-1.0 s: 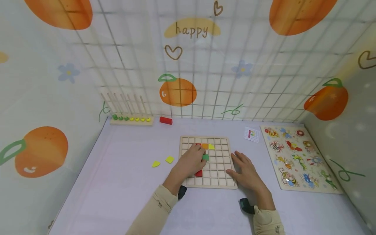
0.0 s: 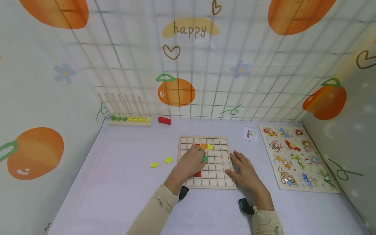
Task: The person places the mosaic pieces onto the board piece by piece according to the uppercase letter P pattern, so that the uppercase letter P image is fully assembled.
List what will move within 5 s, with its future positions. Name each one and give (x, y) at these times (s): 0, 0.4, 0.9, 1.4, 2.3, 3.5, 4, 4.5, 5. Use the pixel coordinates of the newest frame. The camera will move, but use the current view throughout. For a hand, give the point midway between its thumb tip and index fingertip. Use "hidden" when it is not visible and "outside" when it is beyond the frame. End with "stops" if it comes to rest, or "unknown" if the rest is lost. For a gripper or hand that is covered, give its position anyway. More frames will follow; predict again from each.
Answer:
left hand: (202, 159) (202, 159) (203, 159) (203, 157) (178, 156) (156, 163) stops

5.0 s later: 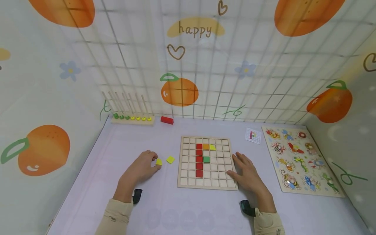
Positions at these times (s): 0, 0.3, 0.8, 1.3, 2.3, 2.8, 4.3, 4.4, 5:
yellow quarter-circle mosaic tile: (159, 162) (159, 161) (160, 160) (159, 161) (181, 158) (198, 158) (215, 159) stops
left hand: (158, 163) (158, 164) (159, 163) (159, 163) (179, 159) (196, 160) (212, 159) stops

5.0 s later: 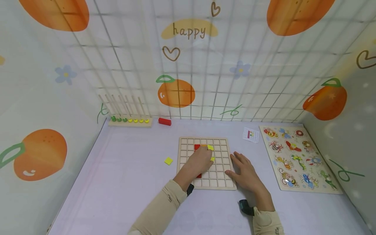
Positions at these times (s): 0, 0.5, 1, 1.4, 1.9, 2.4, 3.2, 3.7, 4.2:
left hand: (209, 159) (209, 160) (211, 160) (203, 158) (174, 156) (164, 160) (167, 162) (167, 162) (169, 157)

